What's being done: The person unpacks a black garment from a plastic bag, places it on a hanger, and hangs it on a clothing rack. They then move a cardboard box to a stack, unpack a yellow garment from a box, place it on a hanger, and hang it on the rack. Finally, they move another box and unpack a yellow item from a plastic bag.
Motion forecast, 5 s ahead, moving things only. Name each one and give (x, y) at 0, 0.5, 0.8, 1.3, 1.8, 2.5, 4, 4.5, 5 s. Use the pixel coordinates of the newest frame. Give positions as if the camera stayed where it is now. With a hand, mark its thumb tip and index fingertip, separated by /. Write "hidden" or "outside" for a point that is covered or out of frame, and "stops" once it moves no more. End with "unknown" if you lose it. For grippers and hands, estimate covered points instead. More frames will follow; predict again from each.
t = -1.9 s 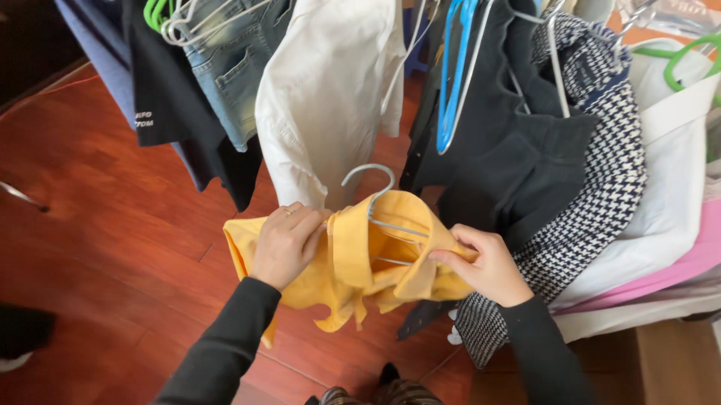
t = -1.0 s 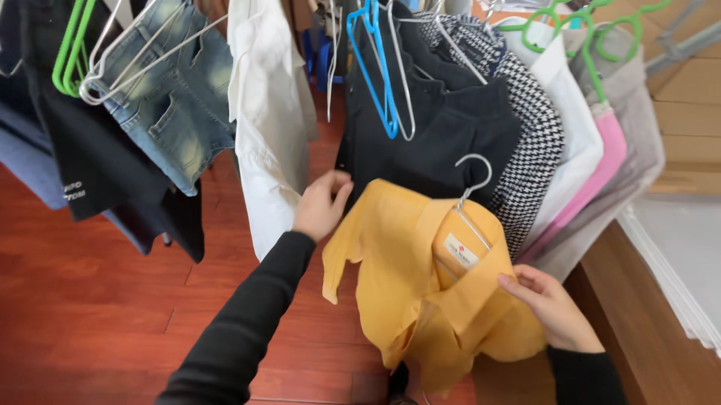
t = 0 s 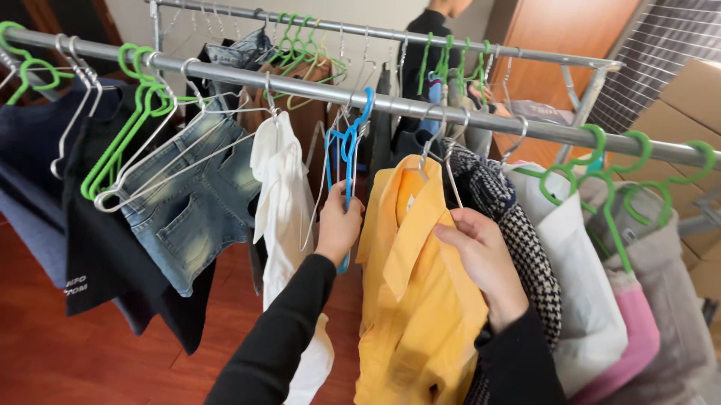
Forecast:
yellow collared shirt on a hanger: (415, 281) (378, 273) (373, 291) (373, 291) (373, 291) hidden hidden hidden hidden
blue plastic hangers: (344, 169) (362, 152) (361, 171) (361, 171) hidden hidden hidden hidden hidden
left hand: (350, 202)/(348, 185) (354, 210)/(351, 196) (335, 260)/(324, 222) (449, 392)/(462, 400) outside outside outside outside outside
right hand: (425, 233)/(424, 225) (413, 217)/(418, 203) (424, 302)/(424, 282) outside unknown

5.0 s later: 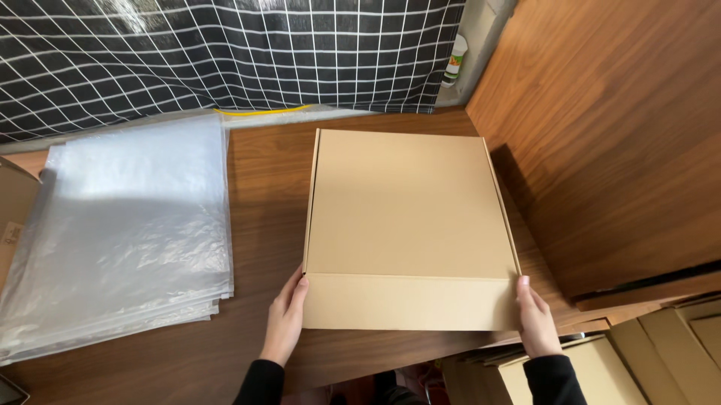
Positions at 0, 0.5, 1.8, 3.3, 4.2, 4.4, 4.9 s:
brown cardboard mailer box: (408, 223) (458, 198) (430, 209) (481, 382) outside outside outside
left hand: (300, 281)/(301, 265) (273, 229)/(287, 192) (257, 203)/(282, 187) outside/(354, 358) outside (708, 400)/(665, 346) outside
right hand: (521, 278)/(507, 283) (645, 211)/(622, 174) (619, 202)/(601, 186) outside outside outside outside

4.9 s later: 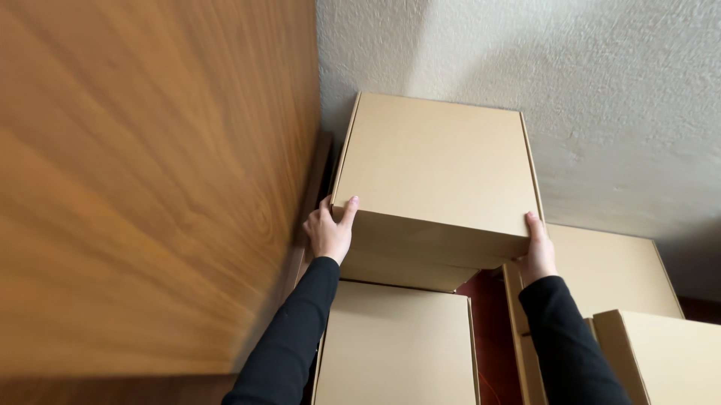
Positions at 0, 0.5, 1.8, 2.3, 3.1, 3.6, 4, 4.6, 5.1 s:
brown cardboard mailer box: (437, 174) (416, 153) (416, 214) (416, 214) (416, 214) (416, 214) hidden hidden hidden
brown cardboard mailer box: (394, 349) (394, 349) (397, 347) (417, 356) outside outside outside outside outside
left hand: (351, 201)/(328, 200) (328, 185)/(310, 193) (325, 389)/(317, 399) outside outside outside outside outside outside
right hand: (522, 210)/(525, 216) (502, 192)/(505, 196) (473, 374)/(462, 377) (520, 401)/outside outside outside outside outside outside

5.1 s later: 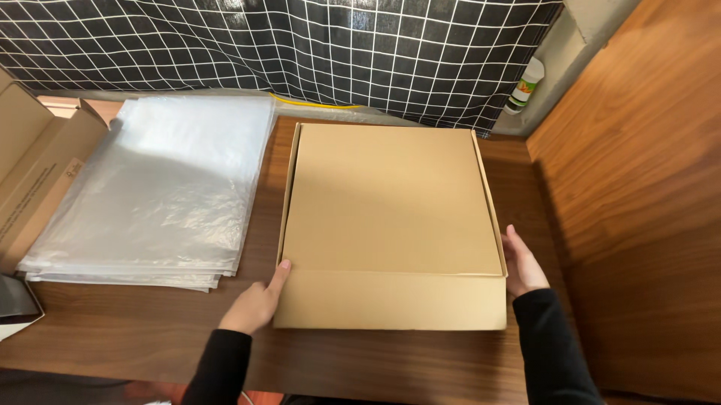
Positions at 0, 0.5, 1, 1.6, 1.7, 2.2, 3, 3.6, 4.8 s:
brown cardboard mailer box: (391, 216) (414, 211) (431, 205) (427, 201) (428, 203) (455, 191) (407, 206) stops
clear zip bag with folded yellow garment: hidden hidden (425, 232) (423, 233) (425, 233) (446, 231) (328, 159) (225, 185) (188, 158)
left hand: (286, 263)/(271, 298) (301, 209)/(301, 235) (322, 16)/(328, 18) (339, 244)/(318, 217) (332, 250)/(318, 219) (348, 238)/(338, 212) (291, 193)/(334, 208) (139, 167)/(139, 165) (97, 233)/(80, 219)
right hand: (506, 229)/(480, 238) (505, 221)/(501, 212) (546, 295)/(546, 272) (494, 250)/(510, 249) (476, 233)/(503, 237) (503, 205)/(493, 204) (392, 76)/(383, 52) (255, 174)/(258, 178) (173, 238)/(189, 233)

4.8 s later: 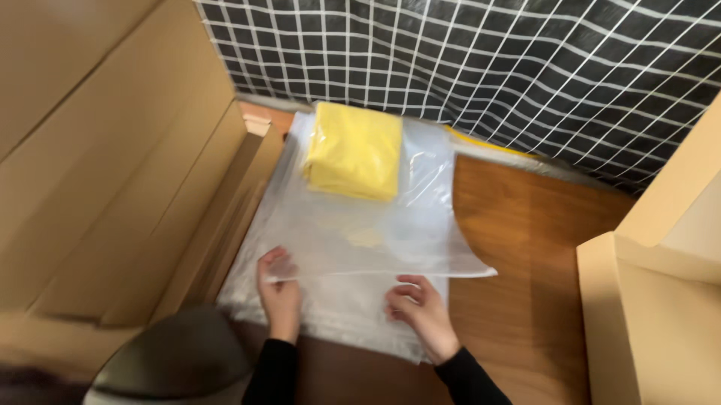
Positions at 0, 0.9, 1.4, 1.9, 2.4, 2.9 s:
clear zip bag with folded yellow garment: (372, 191) (369, 199) (363, 198) (365, 204) (360, 213) (355, 205)
left hand: (291, 270)/(277, 253) (277, 282)/(291, 281) (263, 287)/(279, 280) (261, 284)/(273, 279) (265, 295)/(268, 290) (314, 290)/(313, 290)
right hand: (388, 297)/(395, 288) (270, 293)/(277, 300) (338, 292)/(338, 301) (441, 303)/(441, 316) (442, 331)/(448, 348) (378, 324)/(378, 306)

